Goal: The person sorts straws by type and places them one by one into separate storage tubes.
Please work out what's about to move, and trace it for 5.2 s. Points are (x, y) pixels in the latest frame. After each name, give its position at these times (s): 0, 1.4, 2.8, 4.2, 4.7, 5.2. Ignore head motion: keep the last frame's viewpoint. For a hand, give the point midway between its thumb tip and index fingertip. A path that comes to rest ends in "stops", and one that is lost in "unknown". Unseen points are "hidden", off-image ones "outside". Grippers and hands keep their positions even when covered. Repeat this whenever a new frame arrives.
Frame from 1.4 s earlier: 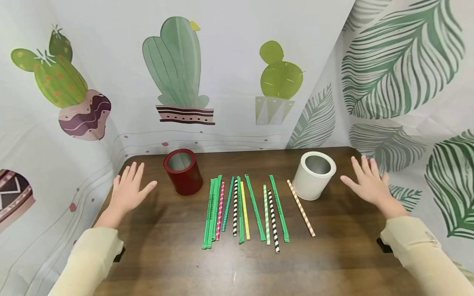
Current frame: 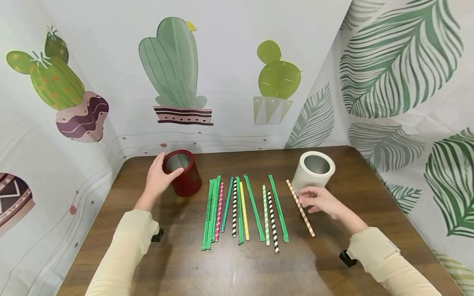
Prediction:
orange and white striped straw: (301, 208) (289, 210) (282, 201) (221, 146) (208, 135) (195, 143)
right hand: (301, 198) (286, 200) (276, 187) (224, 133) (214, 126) (200, 134)

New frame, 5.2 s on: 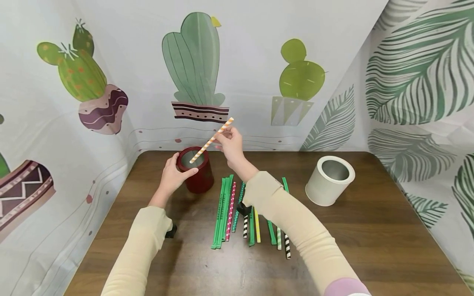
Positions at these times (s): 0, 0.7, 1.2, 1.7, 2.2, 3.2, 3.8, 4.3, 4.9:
orange and white striped straw: (212, 141) (206, 151) (204, 153) (199, 153) stops
black and white striped straw: (287, 245) (287, 245) (287, 245) (287, 245) (287, 245) (287, 245) (293, 229) stops
right hand: (218, 132) (207, 148) (204, 154) (218, 157) (242, 164) (274, 181) (283, 190) (281, 197) (276, 201)

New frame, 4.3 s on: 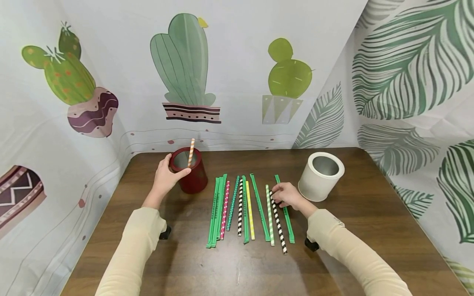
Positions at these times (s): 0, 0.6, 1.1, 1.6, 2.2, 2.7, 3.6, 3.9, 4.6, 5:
black and white striped straw: (278, 222) (277, 223) (279, 222) (279, 217) (270, 200) (258, 183) (242, 156) (234, 152) (217, 134) (207, 134)
right hand: (273, 194) (269, 199) (268, 201) (266, 194) (261, 176) (253, 159) (244, 135) (240, 130) (229, 115) (221, 118)

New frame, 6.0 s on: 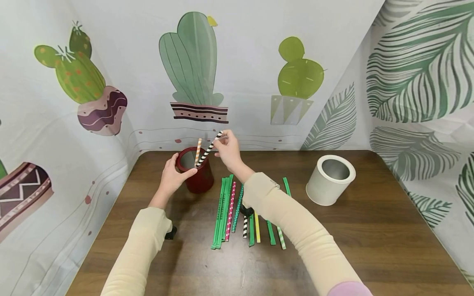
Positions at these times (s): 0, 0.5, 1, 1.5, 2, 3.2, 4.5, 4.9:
light green and white striped straw: (281, 236) (281, 236) (281, 236) (281, 236) (281, 236) (281, 236) (283, 219) (287, 219)
right hand: (216, 139) (211, 146) (208, 154) (220, 161) (233, 170) (267, 184) (270, 196) (268, 192)

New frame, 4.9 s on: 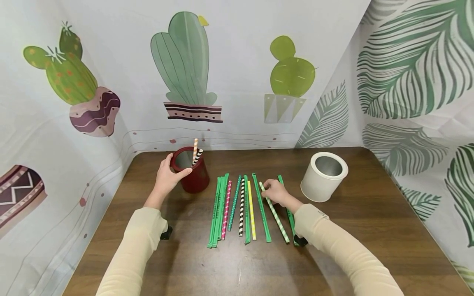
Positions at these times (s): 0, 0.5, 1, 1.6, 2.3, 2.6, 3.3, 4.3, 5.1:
light green and white striped straw: (274, 212) (264, 201) (252, 183) (229, 156) (212, 130) (207, 137) (203, 148) (197, 158) (197, 158)
right hand: (263, 190) (254, 178) (244, 160) (229, 132) (222, 115) (217, 122) (211, 140) (212, 160) (239, 175)

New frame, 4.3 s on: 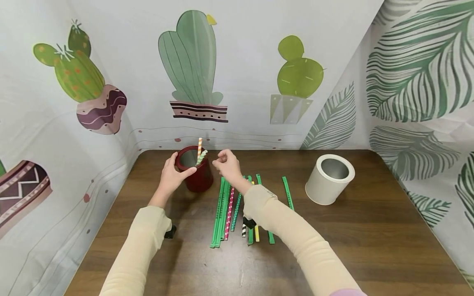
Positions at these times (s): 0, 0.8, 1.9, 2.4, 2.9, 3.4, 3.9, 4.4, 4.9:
yellow straw: (257, 233) (257, 233) (256, 217) (257, 217) (260, 216) (258, 206) (241, 183) (225, 156) (216, 140)
right hand: (217, 160) (243, 175) (254, 193) (253, 195) (252, 196) (249, 184) (240, 158) (235, 133) (232, 123)

